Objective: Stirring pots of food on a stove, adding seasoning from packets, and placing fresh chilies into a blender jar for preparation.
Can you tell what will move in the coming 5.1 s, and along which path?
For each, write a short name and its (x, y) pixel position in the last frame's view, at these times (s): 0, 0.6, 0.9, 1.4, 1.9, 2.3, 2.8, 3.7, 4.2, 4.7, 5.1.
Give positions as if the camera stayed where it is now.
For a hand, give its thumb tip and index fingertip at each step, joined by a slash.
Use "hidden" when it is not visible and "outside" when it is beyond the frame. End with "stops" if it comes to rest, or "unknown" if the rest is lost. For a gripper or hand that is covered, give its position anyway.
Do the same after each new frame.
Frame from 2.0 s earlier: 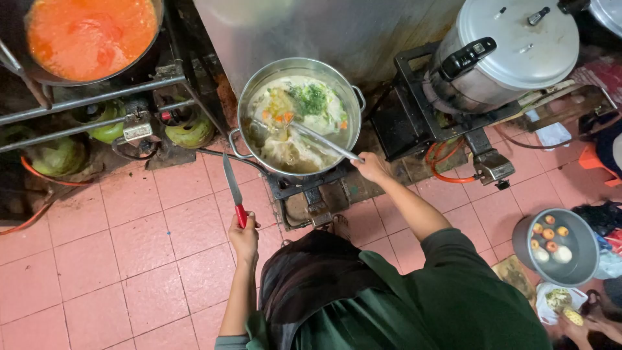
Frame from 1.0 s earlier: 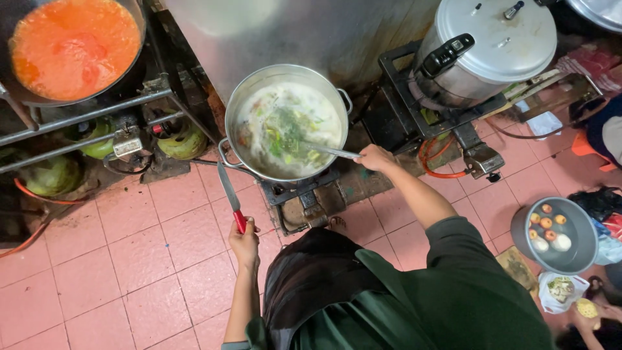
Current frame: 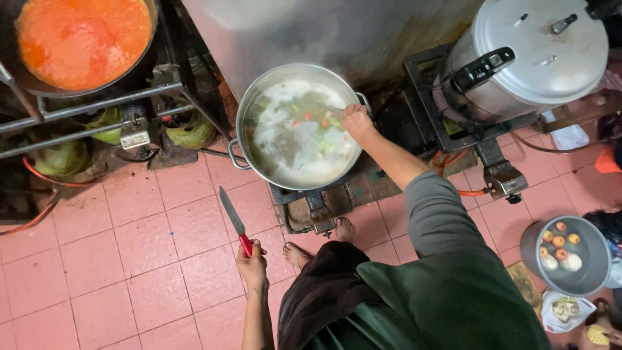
red-handled knife: (237, 222) (228, 227) (223, 230) (240, 206) (250, 207) (250, 206) (253, 201) (260, 304) outside outside outside
long steel spatula with dark tip: (335, 112) (334, 137) (333, 150) (331, 173) (326, 157) (343, 149) (348, 114) (368, 151) stops
left hand: (256, 241)/(258, 242) (252, 245)/(254, 247) (248, 245)/(249, 246) (258, 226)/(260, 226) (264, 225)/(264, 226) (264, 225)/(265, 225) (268, 223)/(268, 222) (284, 296)/(281, 292) outside outside outside
right hand: (353, 118)/(352, 106) (346, 139)/(345, 137) (356, 148)/(353, 148) (363, 187)/(358, 177) (368, 195)/(368, 184) (384, 192)/(381, 176) (379, 168)/(379, 152) (316, 191)/(304, 186) outside outside outside

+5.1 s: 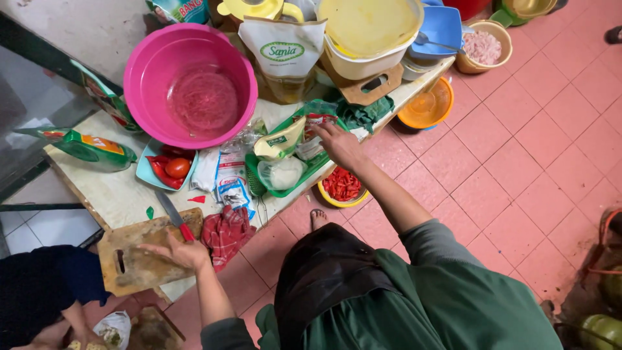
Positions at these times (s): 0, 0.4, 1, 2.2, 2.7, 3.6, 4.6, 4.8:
white and pink seasoning packet: (311, 142) (318, 149) (439, 276) outside outside outside outside outside
left hand: (181, 236)/(170, 227) (299, 175)/(282, 149) (417, 278)/(411, 270) (395, 281)/(398, 270) (408, 292)/(411, 282) (415, 311)/(420, 303) outside outside
right hand: (325, 144)/(313, 127) (340, 146)/(340, 143) (440, 302)/(433, 287) outside outside outside outside outside

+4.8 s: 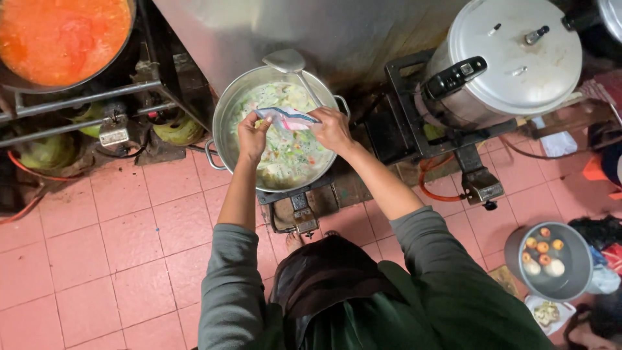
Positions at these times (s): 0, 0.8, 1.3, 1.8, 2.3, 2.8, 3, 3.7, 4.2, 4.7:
white and pink seasoning packet: (288, 119) (304, 133) (323, 123) (321, 185) outside outside outside outside stops
yellow and green seasoning pouch: hidden hidden hidden hidden outside outside outside outside outside (384, 235)
left hand: (273, 119)/(272, 116) (282, 127)/(278, 111) (289, 120)/(289, 108) (298, 176)/(311, 178) outside outside outside outside outside (346, 205)/(343, 206)
right hand: (317, 120)/(310, 113) (323, 141)/(325, 132) (329, 134)/(330, 130) (323, 208)/(359, 202) outside outside outside outside outside (382, 275)/(404, 259)

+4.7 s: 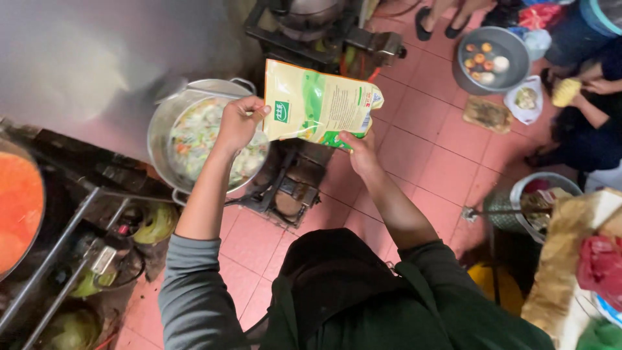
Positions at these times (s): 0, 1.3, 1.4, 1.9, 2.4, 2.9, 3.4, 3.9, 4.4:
yellow and green seasoning pouch: (319, 107) (284, 117) (314, 127) (612, 251) outside outside outside hidden hidden
small blue and clear seasoning packet: hidden hidden hidden hidden hidden outside (525, 218) (270, 158) (205, 134)
left hand: (270, 108)/(269, 111) (264, 93)/(266, 99) (306, 104)/(307, 108) outside outside outside (509, 214)/(509, 216) (246, 158)/(228, 143) (187, 137)/(183, 137)
right hand: (342, 132)/(349, 111) (277, 166)/(279, 155) (309, 173)/(308, 171) outside outside outside (554, 263)/(581, 244) (301, 168)/(303, 164) (214, 120)/(217, 118)

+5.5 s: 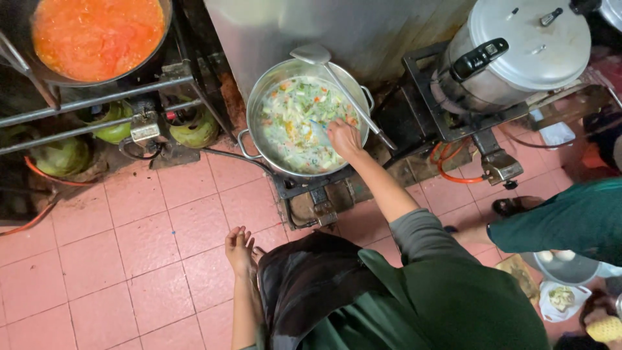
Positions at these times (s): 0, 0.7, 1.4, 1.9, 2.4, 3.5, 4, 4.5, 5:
small blue and clear seasoning packet: (321, 132) (299, 110) (79, 230) (58, 219) (72, 174) (116, 182) (141, 160) (141, 181) (129, 169)
metal spatula with brown wooden handle: (19, 62) (19, 62) (19, 62) (1, 43) outside (49, 21) outside outside outside
left hand: (241, 232)/(238, 228) (207, 204)/(210, 200) (79, 238)/(71, 232) (39, 216)/(48, 214) (55, 157)/(62, 156) (115, 162)/(115, 164) (135, 143)/(135, 143) (132, 166)/(132, 169) (124, 152)/(123, 153)
right hand: (329, 123)/(332, 122) (305, 121)/(304, 111) (108, 161)/(113, 159) (57, 89)/(65, 104) (131, 40)/(139, 36) (106, 54)/(123, 60) outside outside outside

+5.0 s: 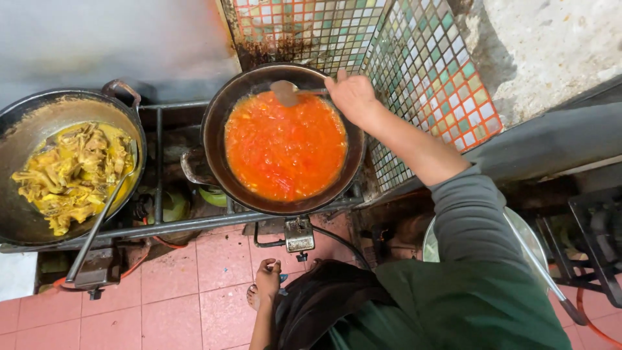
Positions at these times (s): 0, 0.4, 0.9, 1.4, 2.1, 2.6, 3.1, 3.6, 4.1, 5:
small blue and clear seasoning packet: (282, 280) (280, 276) (277, 278) (257, 285) (256, 289) (304, 287) (293, 290) (246, 309) (228, 332) (227, 330)
metal spatula with brown wooden handle: (306, 92) (339, 100) (363, 136) (272, 172) (304, 141) (349, 165) (295, 181) (333, 135) (332, 140) (302, 123)
left hand: (279, 261)/(275, 260) (275, 258)/(272, 258) (270, 262)/(267, 262) (253, 265)/(251, 264) (257, 267)/(254, 266) (307, 266)/(304, 266) (294, 271)/(291, 270) (241, 287)/(241, 289) (222, 312)/(217, 315) (220, 313)/(214, 314)
right hand: (343, 93)/(337, 82) (365, 110)/(367, 104) (390, 111)/(392, 108) (316, 182)/(319, 183) (334, 168)/(339, 165) (377, 187)/(384, 187) (330, 199)/(333, 197) (370, 170)/(375, 161) (349, 161)/(355, 161) (346, 153)/(351, 142)

